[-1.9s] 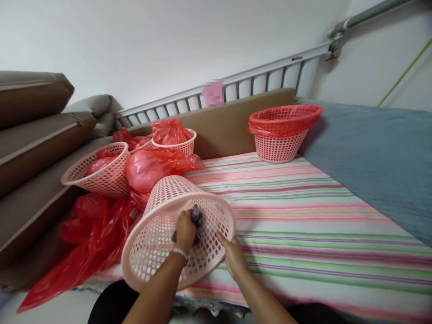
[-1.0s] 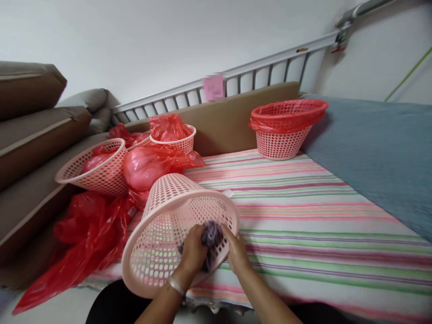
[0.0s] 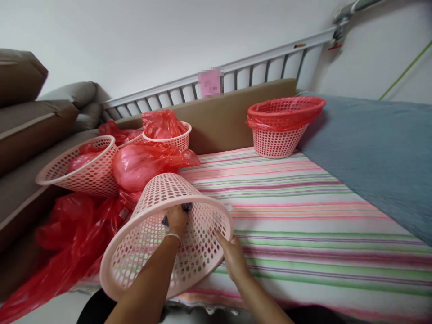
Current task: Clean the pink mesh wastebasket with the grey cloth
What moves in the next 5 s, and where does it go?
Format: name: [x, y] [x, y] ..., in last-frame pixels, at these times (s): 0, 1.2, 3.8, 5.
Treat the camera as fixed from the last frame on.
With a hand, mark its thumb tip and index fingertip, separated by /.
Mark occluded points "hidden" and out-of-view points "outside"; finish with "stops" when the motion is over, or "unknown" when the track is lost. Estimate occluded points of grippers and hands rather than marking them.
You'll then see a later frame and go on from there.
grey cloth: [180, 211] hidden [193, 227] [184, 226]

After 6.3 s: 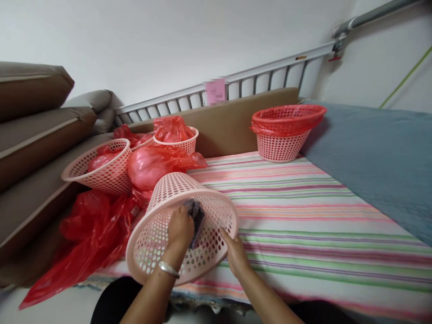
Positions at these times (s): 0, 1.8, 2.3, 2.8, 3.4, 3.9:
pink mesh wastebasket: [181, 229] [176, 233] [176, 233] [177, 229] [180, 228] [190, 227]
grey cloth: [194, 219] hidden [186, 219] [194, 219] [204, 219] [211, 237]
right hand: [221, 228]/[218, 224] [217, 230]/[213, 230] [217, 231]/[215, 230] [216, 234]/[213, 229] [216, 233]/[215, 227] [239, 225]/[239, 227]

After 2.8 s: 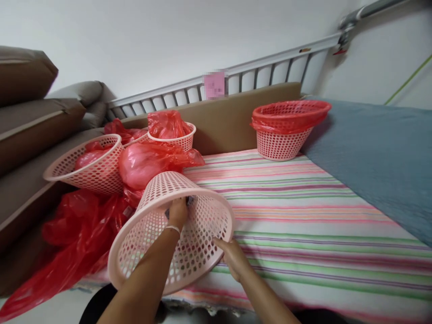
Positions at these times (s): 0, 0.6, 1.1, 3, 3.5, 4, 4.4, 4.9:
pink mesh wastebasket: [171, 232] [174, 231] [185, 229] [186, 228] [184, 232] [201, 233] [216, 234] [206, 226]
grey cloth: [189, 220] [199, 220] [207, 240] [209, 243] [189, 256] [195, 257] [200, 239] [216, 209]
right hand: [213, 238]/[210, 232] [212, 237]/[211, 229] [237, 228]/[237, 230] [224, 231]/[221, 224] [203, 285]/[194, 257] [205, 270]/[193, 243] [209, 252]/[200, 229] [217, 209]/[219, 199]

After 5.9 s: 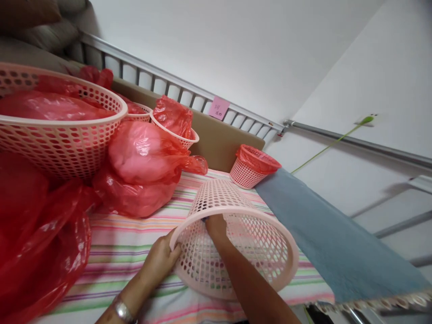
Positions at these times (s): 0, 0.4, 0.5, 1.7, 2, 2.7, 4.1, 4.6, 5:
grey cloth: [205, 219] [199, 227] [196, 236] [196, 229] [193, 271] [205, 217] hidden [188, 266] [198, 222]
right hand: [210, 218]/[208, 209] [202, 236]/[204, 222] [200, 249]/[202, 231] [202, 243]/[203, 227] [204, 293]/[198, 262] [208, 215]/[210, 210] unknown

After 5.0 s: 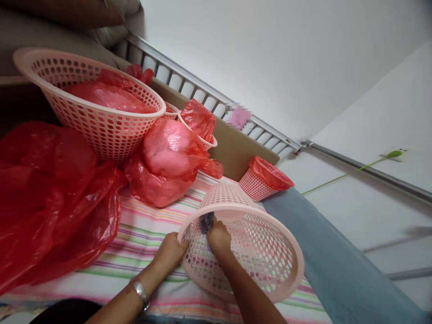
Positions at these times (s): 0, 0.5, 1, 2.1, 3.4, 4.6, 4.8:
grey cloth: [207, 222] [208, 216] [192, 257] [204, 228] [203, 233] [209, 229] [200, 255]
left hand: [186, 239]/[187, 246] [184, 231]/[187, 235] [183, 231]/[184, 239] [192, 244]/[193, 247] [185, 238]/[188, 244] [188, 244]/[194, 247] [189, 243]/[192, 250]
right hand: [212, 229]/[213, 220] [211, 222]/[212, 215] [203, 273]/[198, 260] [206, 244]/[208, 234] [207, 246]/[208, 236] [209, 220]/[212, 215] [208, 268]/[205, 260]

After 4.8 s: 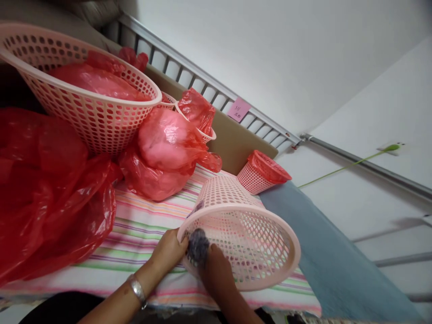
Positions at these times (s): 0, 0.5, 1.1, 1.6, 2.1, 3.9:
grey cloth: [198, 247] [201, 222] [204, 220] [196, 257] [209, 216] hidden
left hand: [187, 236]/[189, 242] [181, 231]/[184, 237] [186, 239]/[191, 247] [187, 233]/[189, 243] [187, 232]/[189, 241] [192, 241]/[193, 252]
right hand: [206, 260]/[203, 252] [207, 225]/[207, 218] [205, 212]/[207, 208] [200, 267]/[196, 255] [209, 205]/[211, 201] unknown

